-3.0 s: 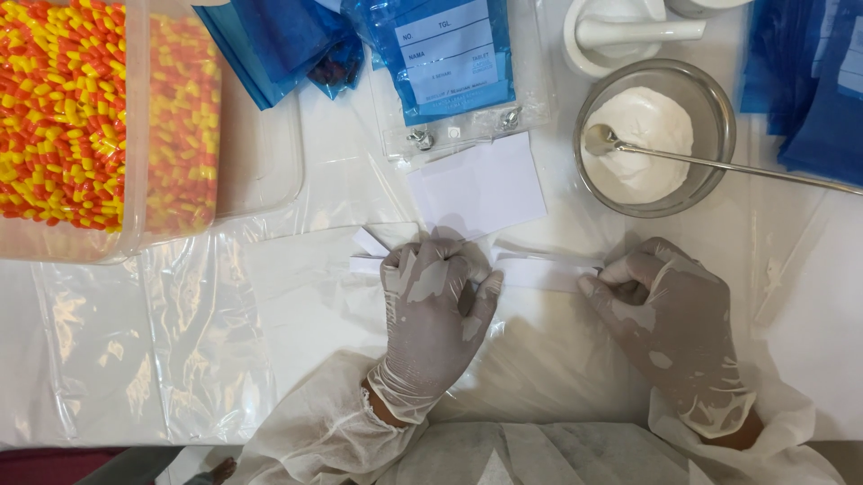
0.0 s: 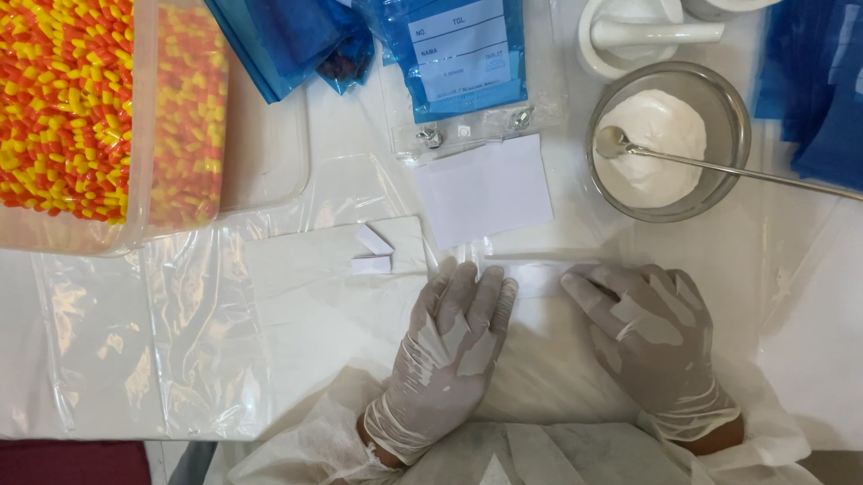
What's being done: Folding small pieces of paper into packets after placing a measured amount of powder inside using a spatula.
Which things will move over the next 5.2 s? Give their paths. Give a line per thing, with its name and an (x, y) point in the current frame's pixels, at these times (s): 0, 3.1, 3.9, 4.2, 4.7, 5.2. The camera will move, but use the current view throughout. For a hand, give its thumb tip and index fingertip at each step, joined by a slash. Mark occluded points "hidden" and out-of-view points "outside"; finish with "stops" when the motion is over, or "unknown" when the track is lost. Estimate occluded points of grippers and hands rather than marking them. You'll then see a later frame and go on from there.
white paper folded into a packet: (537, 278) (539, 286) (539, 292) (542, 295) (536, 296) (532, 302)
left hand: (488, 325)/(493, 289) (453, 262)/(450, 238) (428, 242)/(455, 230) (441, 216)/(434, 275) (483, 266)/(491, 255) (448, 221)/(434, 269)
right hand: (579, 286)/(569, 278) (593, 282)/(566, 276) (598, 306)/(584, 279) (596, 307)/(586, 282) (578, 288)/(583, 276) (557, 299)/(561, 290)

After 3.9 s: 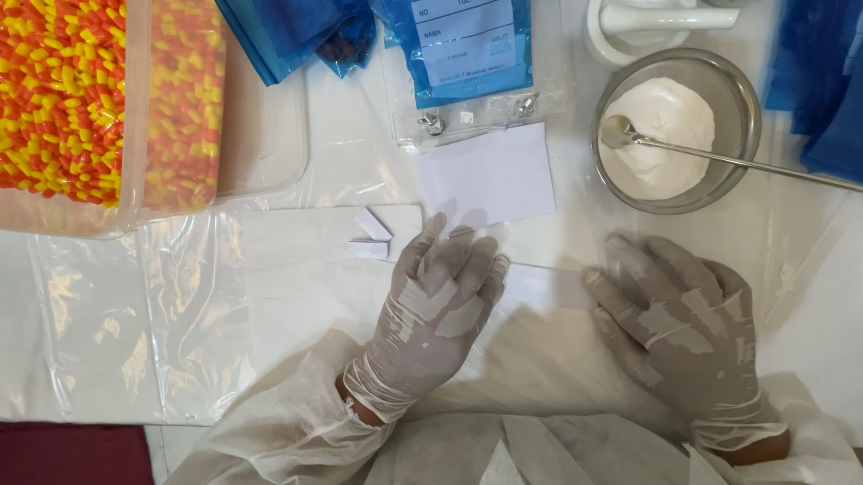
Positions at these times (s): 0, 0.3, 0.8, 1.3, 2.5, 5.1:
white paper folded into a packet: (542, 287) (545, 290) (539, 291) (534, 297) (543, 305) (540, 307)
left hand: (429, 234)/(457, 223) (443, 208)/(435, 268) (485, 259)/(494, 248) (450, 213)/(436, 262) (479, 262)/(448, 303) (470, 305)/(468, 230)
right hand: (601, 302)/(588, 275) (600, 303)/(590, 277) (581, 283)/(587, 271) (560, 295)/(564, 285) (596, 311)/(563, 303) (590, 346)/(580, 318)

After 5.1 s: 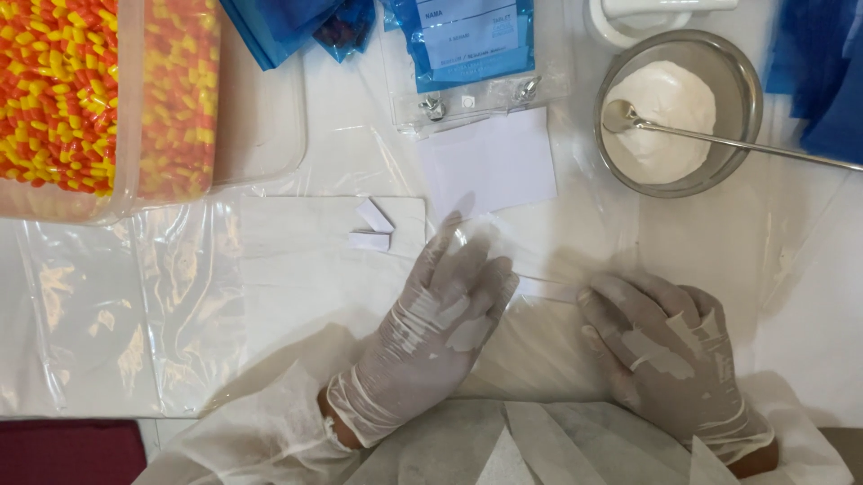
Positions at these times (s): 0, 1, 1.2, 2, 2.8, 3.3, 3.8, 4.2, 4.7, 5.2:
white paper folded into a packet: (543, 288) (556, 298) (580, 294) (568, 229) (577, 213) (566, 218) (565, 224) (537, 265) (524, 255) (516, 253)
left hand: (475, 285)/(471, 212) (476, 232)/(467, 239) (538, 303)/(550, 302) (534, 279)/(567, 269) (546, 254)/(543, 238) (538, 248)/(537, 244) (540, 257)/(536, 270) (536, 256)/(522, 277) (523, 246)/(506, 274) (500, 241)/(513, 254)
right hand: (592, 327)/(582, 299) (580, 305)/(586, 299) (605, 290)/(610, 264) (570, 219)/(569, 252) (572, 215)/(576, 245) (575, 224)/(569, 248) (547, 240)/(551, 253) (543, 237)/(557, 237) (551, 252)/(538, 243) (534, 252)/(519, 242)

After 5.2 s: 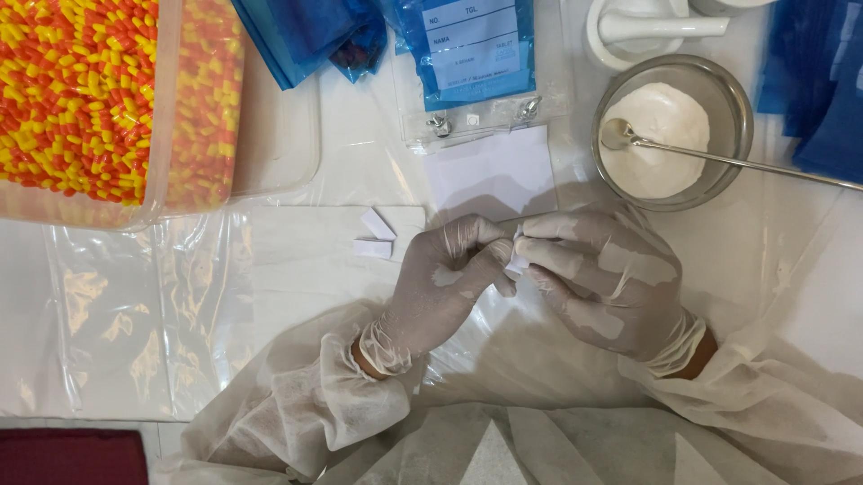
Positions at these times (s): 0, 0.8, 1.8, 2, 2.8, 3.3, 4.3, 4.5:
white paper folded into a packet: (518, 260) (534, 257) (531, 248) (532, 242) (526, 238) (539, 241) (544, 248) (535, 238)
left hand: (502, 249)/(515, 261) (529, 265)/(528, 272) (524, 260)/(533, 219) (519, 254)/(531, 221) (523, 253)/(533, 222) (528, 259)/(534, 229) (541, 269)/(538, 236) (529, 260)/(531, 228)
right hand: (534, 259)/(521, 250) (543, 244)/(553, 269) (538, 259)/(541, 231) (542, 249)/(544, 226) (542, 249)/(546, 226) (558, 244)/(566, 214) (573, 223)/(595, 232) (576, 233)/(571, 250)

